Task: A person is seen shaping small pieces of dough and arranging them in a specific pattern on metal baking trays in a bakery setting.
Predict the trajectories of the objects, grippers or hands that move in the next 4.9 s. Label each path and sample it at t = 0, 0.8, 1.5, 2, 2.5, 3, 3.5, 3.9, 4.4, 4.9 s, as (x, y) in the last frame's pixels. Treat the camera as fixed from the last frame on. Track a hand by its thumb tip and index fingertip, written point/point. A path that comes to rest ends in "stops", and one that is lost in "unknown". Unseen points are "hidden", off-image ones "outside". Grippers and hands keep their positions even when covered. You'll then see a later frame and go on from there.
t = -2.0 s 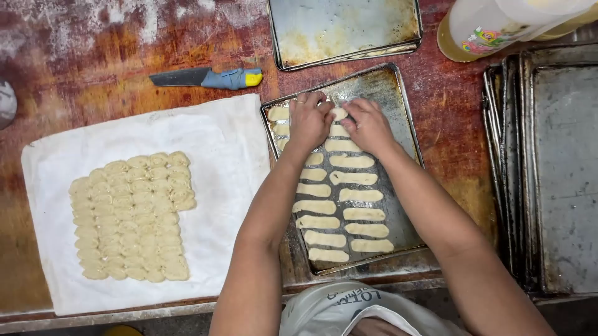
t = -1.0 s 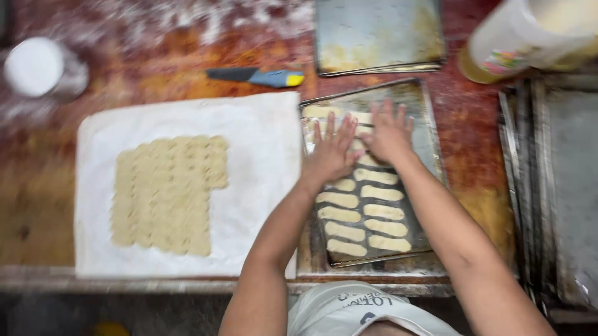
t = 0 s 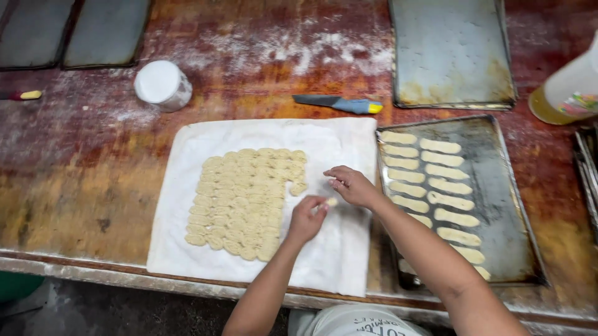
dough piece: (327, 203) (437, 138) (439, 144) (438, 133) stops
dough piece: hidden hidden hidden hidden (315, 206) (404, 233) (512, 266) stops
left hand: (327, 207)/(327, 200) (436, 134)/(436, 130) (459, 144)/(444, 127) (382, 202)/(378, 184) (316, 210)/(318, 210) (404, 239)/(407, 228) (509, 268)/(512, 261) (507, 268)/(505, 265) (539, 303)/(517, 267) (375, 229)/(369, 217)
right hand: (330, 180)/(326, 173) (451, 132)/(449, 132) (443, 147)/(450, 130) (406, 170)/(407, 157) (315, 182)/(309, 178) (408, 244)/(410, 224) (525, 272)/(521, 266) (521, 273)/(519, 271) (517, 302)/(522, 267) (437, 243)/(442, 218)

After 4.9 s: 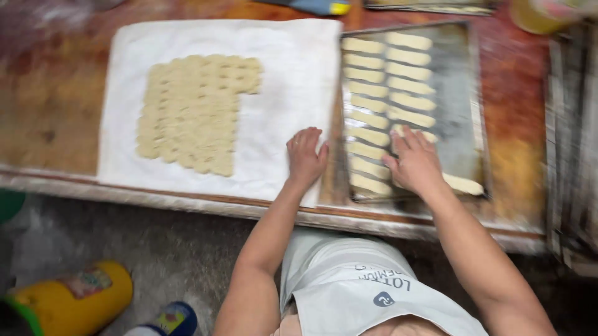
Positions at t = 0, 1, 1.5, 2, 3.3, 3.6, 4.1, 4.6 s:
dough piece: hidden (302, 120) (458, 165) (448, 164) stops
dough piece: hidden hidden hidden hidden (250, 70) (253, 77) (298, 78) (355, 115)
left hand: (327, 145)/(321, 132) (297, 124)/(298, 120) (455, 167)/(457, 160) (450, 164)/(447, 161) (250, 89)/(249, 78) (248, 87)/(249, 86) (295, 79)/(296, 78) (351, 116)/(354, 101)
right hand: (385, 158)/(395, 134) (306, 107)/(302, 93) (465, 168)/(466, 165) (460, 176)/(459, 170) (274, 110)/(273, 95) (261, 84)/(255, 74) (326, 70)/(324, 59) (361, 114)/(363, 106)

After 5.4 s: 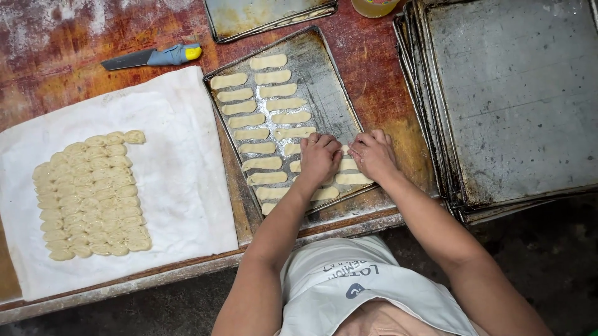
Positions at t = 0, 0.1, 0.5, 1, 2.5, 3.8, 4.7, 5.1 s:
metal baking tray: (292, 125) (292, 125) (292, 125) (292, 125) (292, 125) (292, 125) (290, 134) (308, 145)
dough piece: (345, 149) (345, 149) (345, 161) (260, 117) stops
dough piece: (135, 137) (135, 137) (135, 137) (135, 137) (335, 133) (340, 148) (270, 127) (270, 127)
left hand: (341, 153)/(340, 148) (341, 153)/(339, 150) (357, 177)/(345, 150) (353, 175)/(342, 148) (334, 139)/(332, 128) (349, 157)/(338, 131) (243, 190)/(235, 172) (247, 177)/(250, 179)
right hand: (355, 153)/(356, 148) (355, 153)/(357, 152) (351, 180)/(351, 151) (352, 174)/(356, 147) (347, 136)/(346, 125) (341, 159)/(343, 129) (336, 157)/(363, 137) (358, 157)/(373, 165)

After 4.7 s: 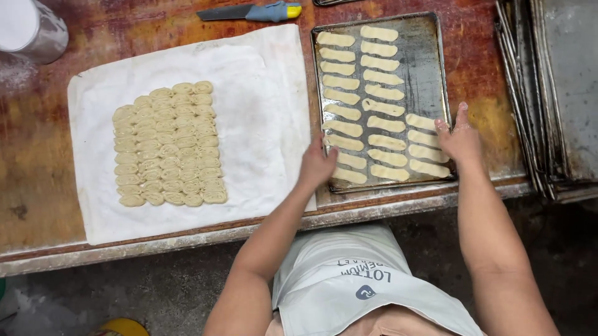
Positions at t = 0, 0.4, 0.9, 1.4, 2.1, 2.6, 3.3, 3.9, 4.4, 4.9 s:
metal baking tray: (384, 103) (400, 116) (398, 131) (409, 141) (396, 109) (392, 111) (388, 102) stops
dough piece: hidden hidden hidden hidden hidden hidden (216, 197) (213, 200) (276, 167) (347, 111)
left hand: (341, 150)/(328, 134) (342, 139)/(336, 145) (359, 80)/(346, 76) (342, 171)/(330, 163) (351, 94)/(347, 83) (340, 161)/(338, 156) (212, 197)/(206, 197) (215, 210)/(213, 203) (277, 174)/(278, 159) (341, 112)/(340, 103)
right hand: (436, 125)/(463, 109) (463, 126)/(467, 139) (406, 197)/(406, 203) (481, 129)/(508, 121) (451, 176)/(461, 167) (442, 128)/(455, 118) (284, 162)/(285, 147) (221, 194)/(217, 191) (277, 173)/(275, 154) (356, 114)/(359, 104)

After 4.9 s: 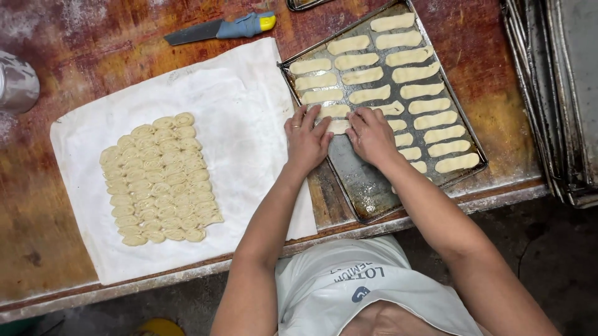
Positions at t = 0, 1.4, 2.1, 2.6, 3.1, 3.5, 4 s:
dough piece: hidden (204, 223) (260, 202) (345, 140) stops
left hand: (330, 132)/(329, 121) (200, 239)/(195, 232) (261, 211)/(260, 200) (337, 145)/(335, 135) (353, 163)/(346, 137) (331, 166)/(317, 136) (207, 219)/(201, 212)
right hand: (348, 130)/(350, 118) (220, 218)/(213, 213) (252, 219)/(247, 197) (354, 143)/(356, 131) (343, 167)/(343, 140) (328, 167)/(340, 139) (223, 202)/(213, 195)

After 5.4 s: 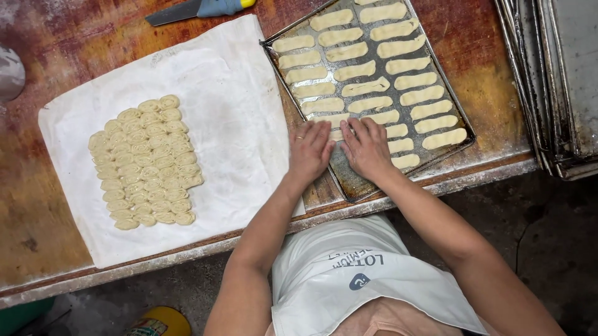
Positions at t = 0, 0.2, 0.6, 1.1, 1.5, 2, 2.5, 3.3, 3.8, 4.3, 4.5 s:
dough piece: hidden hidden hidden (182, 195) (214, 205) (339, 159) (345, 150) (336, 154) stops
dough piece: hidden hidden hidden hidden hidden hidden hidden hidden (184, 166) (251, 181) (333, 169)
left hand: (335, 143)/(333, 126) (345, 161)/(336, 134) (341, 166)/(330, 138) (194, 201)/(191, 197) (209, 206)/(212, 206) (333, 166)/(334, 151) (343, 155)/(340, 150) (333, 182)/(319, 152) (191, 176)/(189, 175) (258, 186)/(256, 173) (330, 174)/(330, 157)
right hand: (341, 144)/(341, 127) (336, 164)/(339, 136) (335, 165)/(341, 134) (216, 178)/(206, 170) (196, 174)/(187, 166) (344, 157)/(347, 145) (350, 152)/(353, 150) (333, 178)/(342, 150) (195, 168)/(189, 160) (251, 198)/(246, 170) (337, 171)/(337, 163)

